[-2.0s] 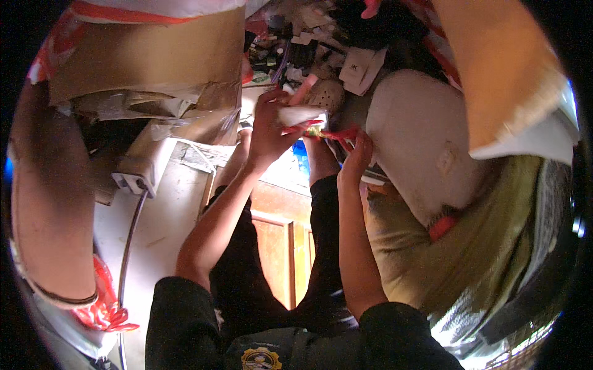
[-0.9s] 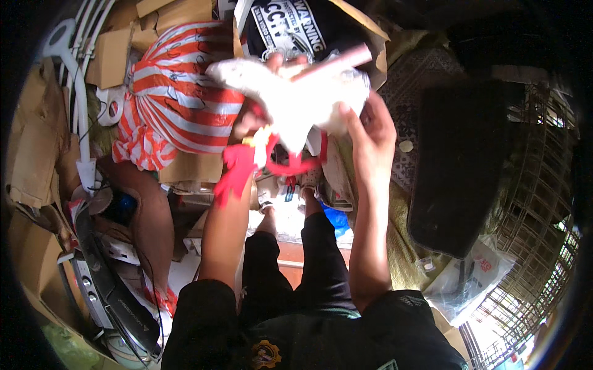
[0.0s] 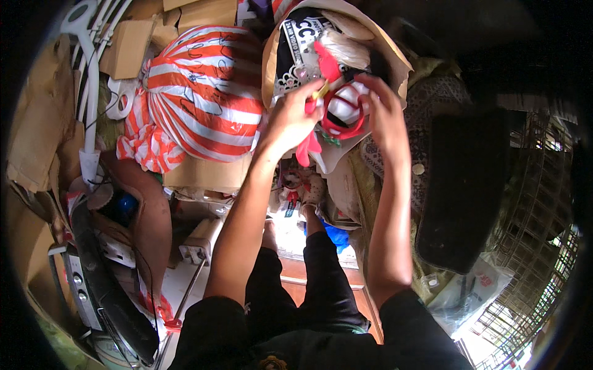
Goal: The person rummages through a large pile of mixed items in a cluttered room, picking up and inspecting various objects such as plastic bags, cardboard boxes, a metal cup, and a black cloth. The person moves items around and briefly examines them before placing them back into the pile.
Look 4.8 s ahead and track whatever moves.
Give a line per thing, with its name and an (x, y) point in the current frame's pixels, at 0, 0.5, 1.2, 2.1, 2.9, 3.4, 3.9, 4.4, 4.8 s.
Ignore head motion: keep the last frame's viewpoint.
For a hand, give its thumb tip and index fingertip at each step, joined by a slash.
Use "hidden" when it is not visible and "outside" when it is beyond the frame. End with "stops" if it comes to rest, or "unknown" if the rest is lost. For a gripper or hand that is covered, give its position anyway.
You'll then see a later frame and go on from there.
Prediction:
red antler headband bundled with green bows and white plastic: (332, 106) (323, 72) stops
pale pink candle: (363, 50) (360, 39) (295, 101) (314, 110) (323, 117) (327, 87) (324, 95) (279, 116) (70, 333)
left hand: (323, 106)/(323, 79) (300, 159)/(296, 137) (272, 112)/(266, 90) (312, 117)/(298, 96) (298, 103)/(319, 106) (333, 95)/(319, 76) (316, 99)/(305, 80) (247, 102)/(264, 74) unknown
right hand: (364, 90)/(359, 78) (354, 37)/(356, 29) (320, 123)/(327, 104) (318, 122)/(325, 103) (322, 143)/(342, 119) (333, 186)/(348, 168) (318, 199)/(330, 182) (319, 239)/(325, 224) (331, 253)/(338, 234)

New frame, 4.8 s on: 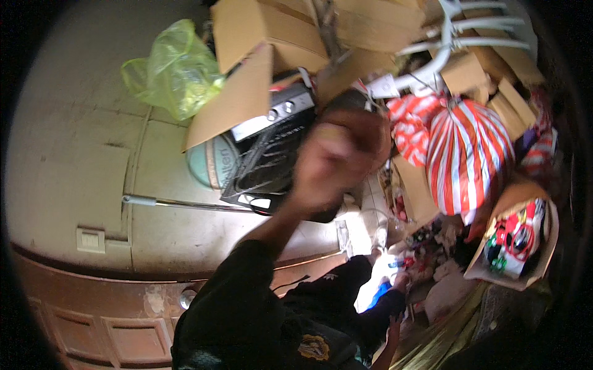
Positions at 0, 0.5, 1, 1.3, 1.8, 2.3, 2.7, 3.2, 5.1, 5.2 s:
pale pink candle: (352, 126) (138, 80) hidden hidden hidden hidden hidden hidden hidden hidden
small black block: hidden hidden hidden hidden hidden hidden hidden (448, 252) (452, 265) (453, 265)
left hand: (363, 145)/(387, 133) (141, 74)/(145, 76) (298, 259)/(320, 247) (346, 290)/(345, 287) (426, 268)/(428, 265) (433, 254)/(435, 246) (480, 257)/(489, 249) (455, 266)/(460, 266) (451, 280)/(454, 271) (450, 277)/(453, 270)
right hand: (406, 315)/(419, 313) (402, 313)/(415, 308) (398, 323)/(412, 317) (393, 332)/(403, 327) (428, 281)/(428, 278) (438, 269)/(439, 268) (451, 276)/(452, 274) (454, 286)/(452, 284) stops

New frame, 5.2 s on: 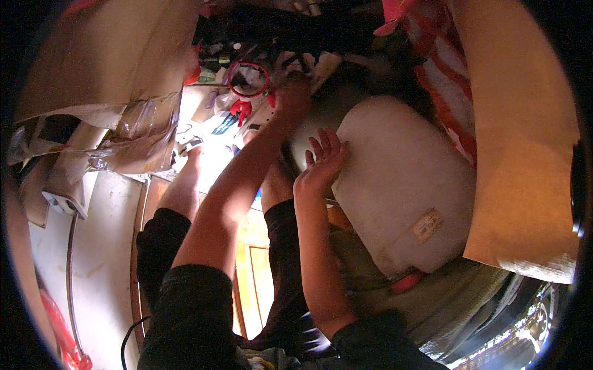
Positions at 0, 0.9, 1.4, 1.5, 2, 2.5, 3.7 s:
white paper with colored stripes: (324, 69) hidden hidden hidden hidden (574, 180) (574, 180)
small black block: (294, 67) outside hidden hidden hidden hidden hidden
right hand: (345, 145)/(327, 129) (351, 269)/(345, 241) (500, 300)/(501, 263) (520, 319)/(530, 277) unknown

